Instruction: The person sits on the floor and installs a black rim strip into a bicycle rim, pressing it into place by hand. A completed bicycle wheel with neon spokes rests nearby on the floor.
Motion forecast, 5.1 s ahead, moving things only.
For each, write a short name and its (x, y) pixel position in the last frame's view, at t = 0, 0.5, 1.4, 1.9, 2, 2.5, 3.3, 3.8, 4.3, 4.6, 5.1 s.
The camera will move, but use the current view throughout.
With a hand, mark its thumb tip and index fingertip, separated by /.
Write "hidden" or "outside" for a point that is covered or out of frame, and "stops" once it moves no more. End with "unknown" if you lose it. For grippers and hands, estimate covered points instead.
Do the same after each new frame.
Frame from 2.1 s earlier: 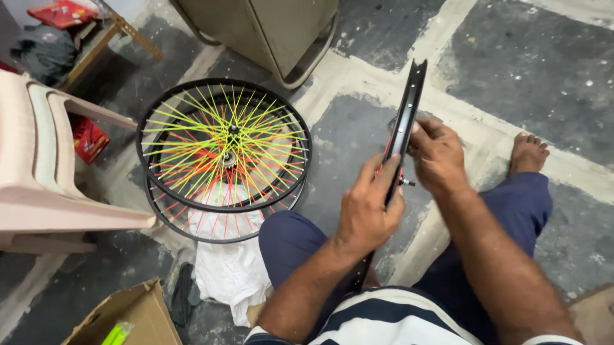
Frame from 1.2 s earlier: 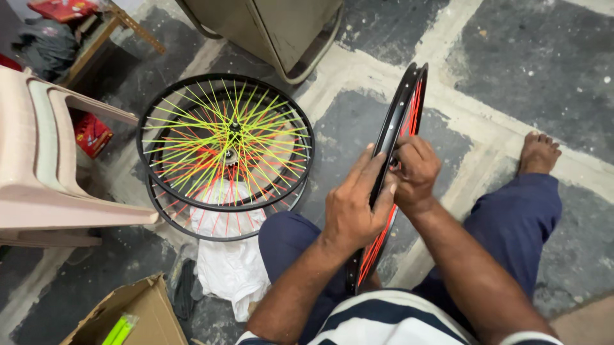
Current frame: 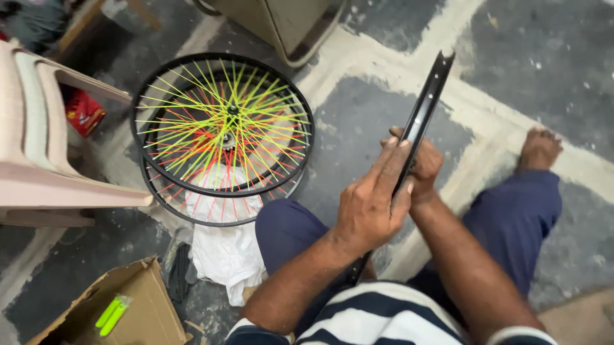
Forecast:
black bicycle wheel with red spokes: (401, 169) (402, 170) (400, 170) (400, 176) (402, 175) stops
small round silver spoke wrench: hidden hidden hidden hidden hidden hidden hidden (434, 171) (430, 172) (428, 173) (429, 159)
left hand: (408, 186)/(403, 141) (404, 185)/(390, 139) (402, 186)/(388, 141) (378, 154)/(402, 148) (386, 154)/(415, 159) (397, 142)/(428, 152) (410, 167)/(425, 162) (398, 152)/(419, 158) (421, 167)/(429, 167) (377, 146)/(422, 161) (405, 161)/(422, 157)
right hand: (386, 151)/(391, 141) (404, 160)/(415, 150) (412, 146)/(393, 138) (391, 155)/(417, 156) (407, 159)/(422, 150) (417, 176)/(410, 148) (417, 178)/(409, 145) (406, 158)/(426, 162) (419, 180)/(410, 149) (395, 163)/(421, 165) (417, 173)/(409, 145)

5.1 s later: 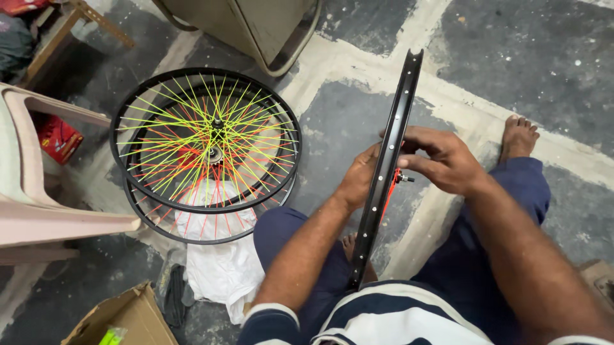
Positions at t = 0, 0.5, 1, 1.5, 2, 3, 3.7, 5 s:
black bicycle wheel with red spokes: (387, 170) (383, 166) (379, 173) (383, 173) (385, 169) (391, 170) (390, 165) (396, 200)
small round silver spoke wrench: (407, 148) (407, 136) (406, 126) hidden hidden (389, 145) (387, 141) hidden
left hand: (385, 153)/(401, 148) (359, 148)/(374, 142) (381, 194)/(370, 139) (384, 196)/(358, 137) (374, 142)/(396, 144) (381, 145)/(401, 155) (377, 141)/(399, 152) (392, 221)/(394, 183)
right hand: (397, 163)/(387, 137) (384, 152)/(390, 137) (415, 130)/(416, 122) (391, 144)/(378, 135) (391, 163)/(389, 135) (402, 164)/(384, 136) (401, 158)/(395, 134) (405, 174)/(393, 164)

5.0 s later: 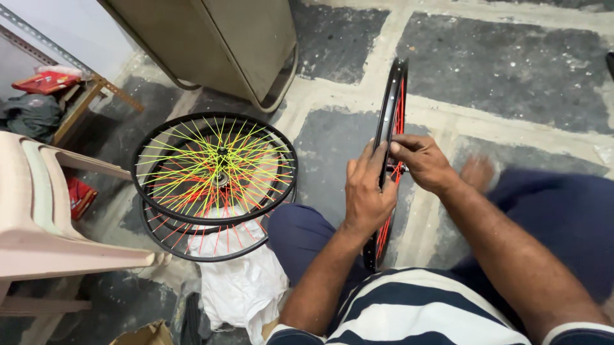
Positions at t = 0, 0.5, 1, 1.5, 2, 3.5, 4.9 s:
black bicycle wheel with red spokes: (389, 165) (399, 151) (399, 136) (397, 136) (397, 135) (398, 143) (399, 152)
left hand: (387, 177)/(383, 141) (409, 157)/(386, 124) (400, 155)/(390, 129) (401, 154)/(391, 126) (398, 153)/(392, 128) (403, 160)/(381, 122) (387, 119)/(409, 123)
right hand: (393, 147)/(382, 142) (391, 150)/(395, 142) (401, 155)/(386, 144) (387, 155)/(397, 143) (386, 148)/(390, 131) (409, 134)/(411, 126) (402, 140)/(395, 120)

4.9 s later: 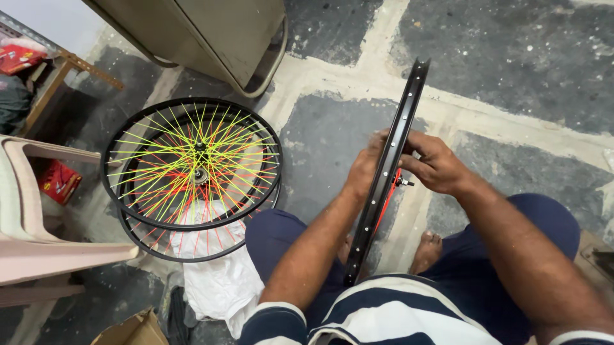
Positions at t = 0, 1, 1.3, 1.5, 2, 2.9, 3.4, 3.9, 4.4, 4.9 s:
left hand: (374, 136)/(401, 136) (382, 139)/(402, 150) (374, 144)/(383, 140) (367, 177)/(371, 161) (378, 191)/(368, 133) (366, 142)/(386, 143) (380, 164)/(389, 159) (373, 147)/(387, 147) (377, 140)/(402, 151) (371, 151)/(388, 154)
right hand: (391, 161)/(384, 137) (395, 159)/(381, 134) (379, 142)/(396, 136) (399, 141)/(394, 132) (398, 154)/(401, 143) (382, 168)/(382, 142) (376, 151)/(384, 144) (371, 148)/(395, 146) (390, 165)/(382, 139) (375, 146)/(386, 138)

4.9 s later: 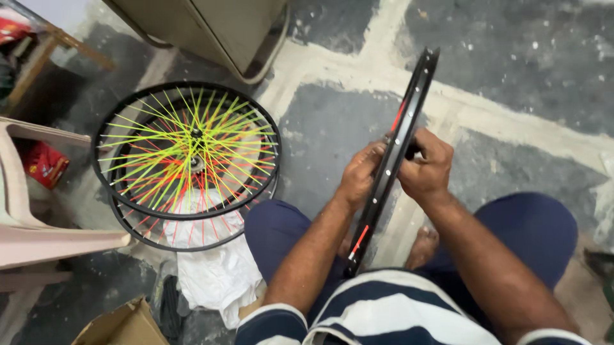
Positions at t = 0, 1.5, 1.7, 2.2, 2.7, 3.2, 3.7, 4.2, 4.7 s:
black bicycle wheel with red spokes: (391, 164) (390, 161) (388, 158) (384, 160) (375, 151) (382, 159) (382, 162) (382, 160) (393, 163)
left hand: (378, 150)/(395, 153) (387, 208)/(365, 161) (372, 199)/(371, 158) (374, 192)/(367, 169) (373, 182)/(366, 157) (375, 192)/(354, 151) (374, 193)/(357, 155) (373, 195)/(369, 166) (389, 197)/(385, 167)
right hand: (383, 145)/(395, 137) (398, 148)/(399, 122) (396, 151)/(403, 125) (385, 152)/(381, 131) (394, 137)/(388, 125) (374, 147)/(379, 137) (393, 160)/(373, 137) (384, 156)/(384, 142) (379, 160)/(378, 148)

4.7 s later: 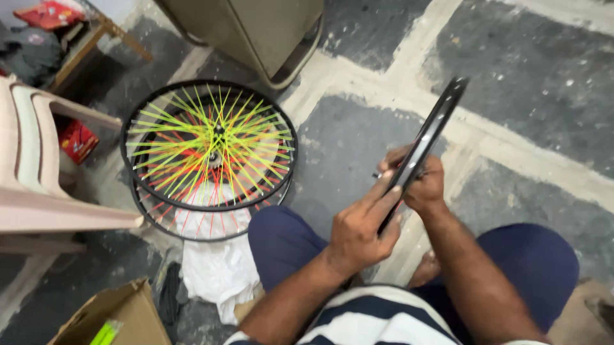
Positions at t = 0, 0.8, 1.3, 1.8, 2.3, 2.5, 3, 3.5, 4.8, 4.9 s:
black bicycle wheel with red spokes: (403, 180) (398, 184) (401, 186) (401, 176) (398, 166) (409, 160) (419, 155) (397, 151) (386, 171) (389, 168)
small round silver spoke wrench: hidden hidden (366, 173) (313, 176) (313, 176) (313, 176) (336, 169) (360, 163) (352, 163) (354, 161)
left hand: (395, 214)/(395, 184) (391, 214)/(392, 185) (398, 223)/(399, 194) (401, 222)/(396, 189) (324, 155)/(316, 150) (351, 184)/(349, 168) (351, 194)/(351, 192) (370, 175)/(353, 146) stops
right hand: (390, 175)/(390, 163) (416, 177)/(414, 166) (416, 183)/(413, 161) (430, 171)/(419, 159) (430, 155)/(421, 148) (430, 159)/(418, 160) (434, 153)/(416, 158) (408, 154)/(417, 141) (573, 161)/(576, 161) (557, 188)/(563, 188)

